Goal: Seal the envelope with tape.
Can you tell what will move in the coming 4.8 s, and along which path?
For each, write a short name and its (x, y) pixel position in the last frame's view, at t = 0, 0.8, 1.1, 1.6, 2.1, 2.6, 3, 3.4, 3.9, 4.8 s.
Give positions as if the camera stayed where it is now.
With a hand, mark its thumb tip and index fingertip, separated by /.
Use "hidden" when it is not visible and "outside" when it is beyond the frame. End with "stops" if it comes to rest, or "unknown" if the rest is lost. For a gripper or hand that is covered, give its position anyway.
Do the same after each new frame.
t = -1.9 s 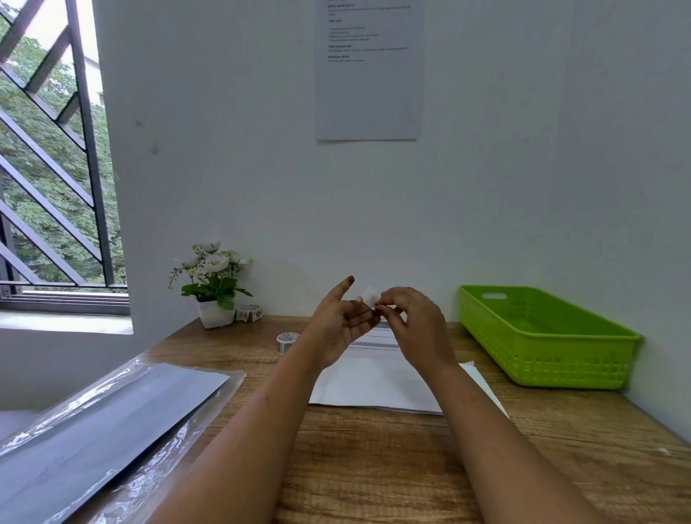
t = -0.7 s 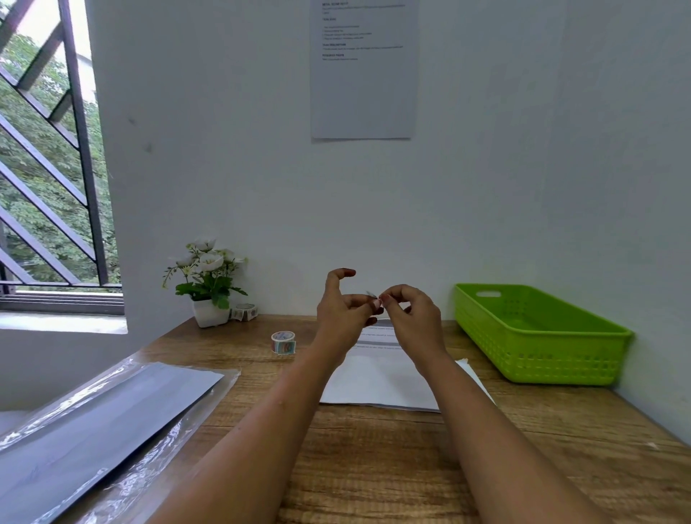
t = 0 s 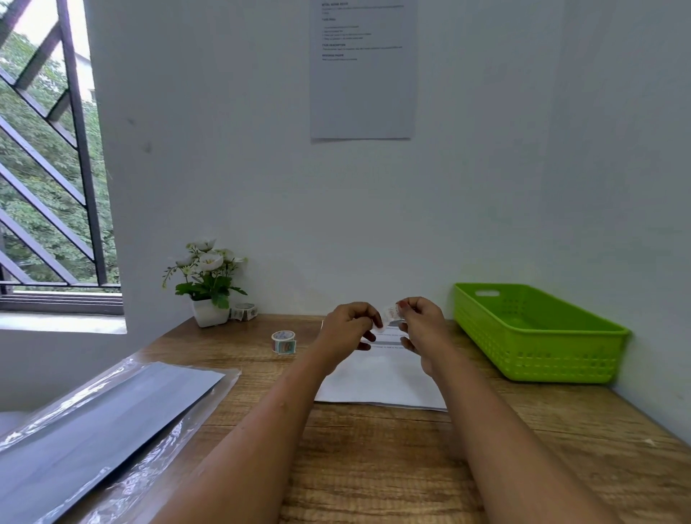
small piece of tape: (393, 313) (459, 360) (457, 360) (455, 368) (447, 347) (442, 363) (455, 373) stops
roll of patterned tape: (283, 342) (283, 342) (283, 342) (283, 342) (283, 342) (283, 342) (283, 342) (283, 342) (283, 342) (305, 334)
left hand: (365, 324)/(382, 326) (438, 378)/(437, 352) (438, 380)/(433, 348) (438, 382)/(436, 341) (440, 383)/(443, 332) (430, 381)/(443, 337) (429, 382)/(438, 338) (433, 383)/(435, 335) (429, 377)/(435, 332) (313, 329)/(316, 324)
right hand: (403, 302)/(398, 303) (455, 348)/(446, 351) (449, 346)/(444, 355) (450, 362)/(440, 364) (446, 368)/(436, 356) (444, 367)/(444, 356) (454, 362)/(452, 353) (438, 376)/(448, 351) (455, 376)/(449, 350) (421, 321)/(421, 326)

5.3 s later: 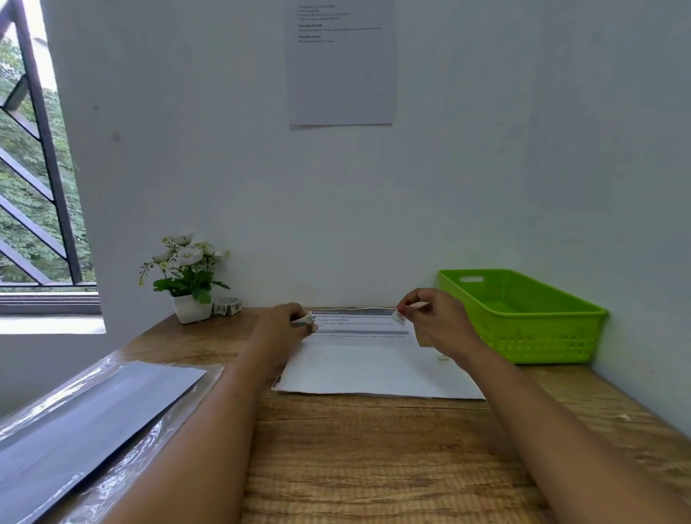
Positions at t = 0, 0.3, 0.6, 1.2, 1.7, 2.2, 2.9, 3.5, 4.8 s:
small piece of tape: (443, 358) hidden hidden hidden hidden hidden hidden hidden (407, 244)
roll of patterned tape: (303, 320) (359, 301) (373, 300) (377, 305) (387, 308) (367, 308) (306, 325) (262, 337) (262, 337)
white envelope: (378, 372) (378, 372) (378, 372) (378, 372) (378, 372) (378, 372) (378, 372) (390, 382) (451, 268)
left hand: (315, 326)/(308, 324) (378, 315)/(369, 308) (389, 311)/(380, 310) (397, 297)/(393, 313) (396, 297)/(404, 306) (371, 300)/(373, 313) (325, 318)/(314, 315) (370, 363)/(360, 350) (402, 293)/(398, 281)
right hand: (398, 305)/(398, 310) (393, 289)/(392, 290) (392, 287)/(390, 287) (391, 293)/(393, 293) (399, 287)/(393, 289) (408, 302)/(399, 307) (440, 352)/(437, 342) (426, 361)/(430, 362) (477, 290)/(474, 276)

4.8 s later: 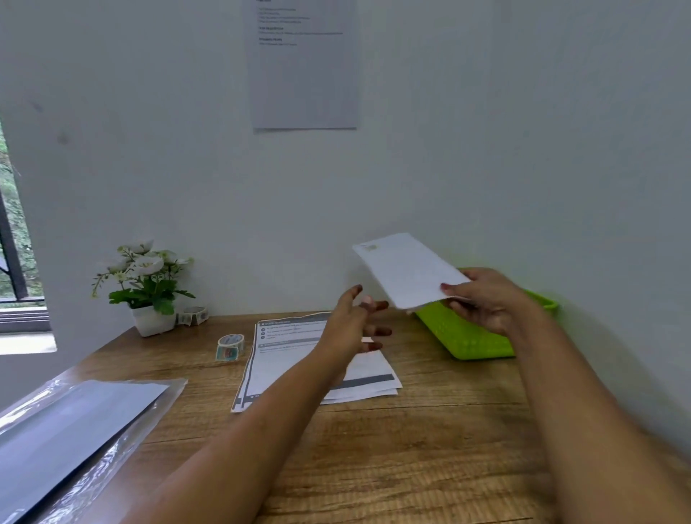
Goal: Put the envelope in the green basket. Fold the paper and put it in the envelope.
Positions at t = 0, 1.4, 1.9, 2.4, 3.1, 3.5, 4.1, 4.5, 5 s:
white envelope: (411, 270) (507, 313) stops
printed paper sheet: (302, 352) (314, 360) (355, 375) (350, 378) (356, 352) (343, 377) (350, 342) (348, 346) (351, 360)
left hand: (368, 296)/(365, 284) (308, 342)/(284, 328) (323, 349)/(310, 332) (321, 356)/(311, 328) (307, 338)/(295, 335) (281, 337)/(283, 339) (299, 322)/(289, 294) (292, 305)/(295, 285) (327, 296)/(331, 291)
right hand: (440, 290)/(437, 276) (324, 373)/(330, 347) (376, 355)/(387, 337) (366, 360)/(378, 333) (404, 326)/(400, 289) (386, 362)/(377, 324) (392, 322)/(388, 281) (388, 314)/(390, 267) (363, 306)/(357, 301)

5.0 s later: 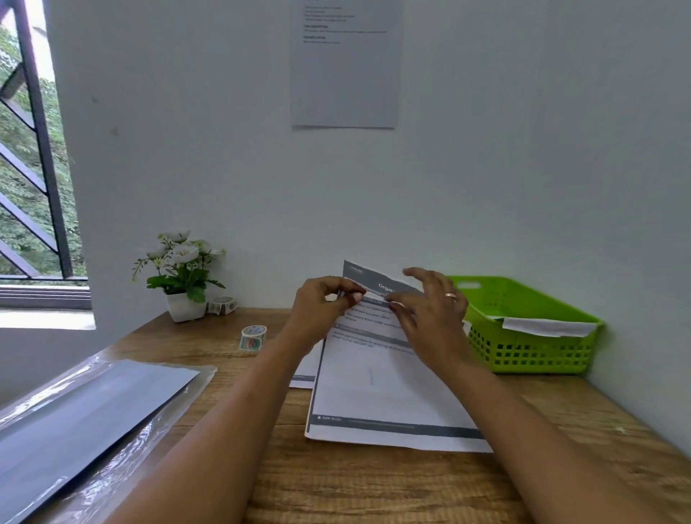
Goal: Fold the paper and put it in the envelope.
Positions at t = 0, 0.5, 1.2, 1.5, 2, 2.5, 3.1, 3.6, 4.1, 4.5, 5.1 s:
printed paper sheet: (383, 362) (394, 359) (371, 351) (379, 356) (380, 328) (388, 344) (381, 336) (385, 320) (377, 322) (381, 320) (374, 311)
left hand: (359, 295)/(364, 290) (360, 285)/(362, 280) (322, 273)/(326, 282) (314, 263)/(325, 273) (329, 291)/(326, 283) (316, 300)/(331, 296) (320, 316)/(327, 299) (310, 322)/(324, 306) (324, 306)/(326, 288) (346, 294)/(358, 290) (334, 304)/(336, 306)
right hand: (394, 308)/(389, 302) (425, 302)/(421, 302) (439, 281)/(436, 286) (440, 279)/(432, 279) (432, 297)/(434, 280) (446, 308)/(433, 296) (426, 303)/(428, 288) (433, 317)/(429, 307) (457, 297)/(439, 280) (399, 310)/(396, 307) (441, 293)/(434, 296)

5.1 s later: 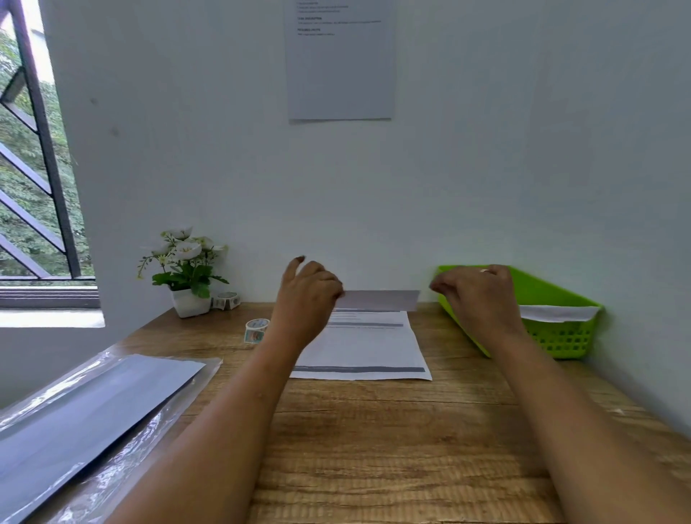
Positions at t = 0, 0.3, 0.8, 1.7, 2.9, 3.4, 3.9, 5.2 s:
printed paper sheet: (373, 300) (384, 301) (372, 289) (389, 270) (400, 357) stops
white envelope: hidden hidden hidden hidden hidden (154, 388) (121, 406) (344, 297)
left hand: (334, 296)/(337, 297) (372, 294)/(372, 294) (330, 282)/(337, 280) (321, 291)/(346, 276) (352, 338)/(378, 322) (184, 365)/(157, 352) (78, 369)/(95, 336) (333, 344)/(329, 287)
right hand: (439, 282)/(433, 285) (394, 301)/(394, 289) (408, 292)/(402, 290) (442, 276)/(431, 261) (440, 368)/(404, 329) (219, 378)/(214, 355) (122, 429)/(143, 380) (402, 335)/(407, 329)

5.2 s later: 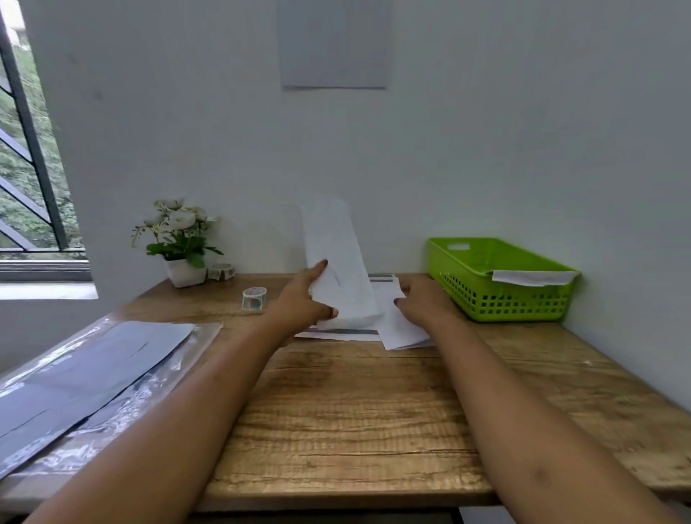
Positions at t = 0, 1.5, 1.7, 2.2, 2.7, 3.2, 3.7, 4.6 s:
printed paper sheet: (396, 319) (409, 277) (405, 266) (390, 246) (400, 262) (394, 260) (383, 283) (387, 281)
white envelope: (339, 265) (365, 285) (363, 277) (354, 266) (356, 256) (357, 269) (349, 286) (350, 299)
printed paper sheet: (351, 333) (351, 333) (341, 348) (305, 297) (346, 325) (349, 331) stops
left hand: (330, 308)/(325, 254) (342, 329)/(346, 286) (356, 336)/(352, 281) (357, 327)/(361, 289) (350, 294)/(346, 256) (349, 298)/(357, 280) (374, 315)/(365, 303) (377, 340)/(373, 329)
right hand: (394, 300)/(399, 295) (397, 295)/(407, 269) (390, 293)/(391, 262) (399, 282)/(391, 255) (377, 278)/(395, 259) (381, 278)/(391, 259) (370, 294)/(380, 281) (377, 305)/(388, 281)

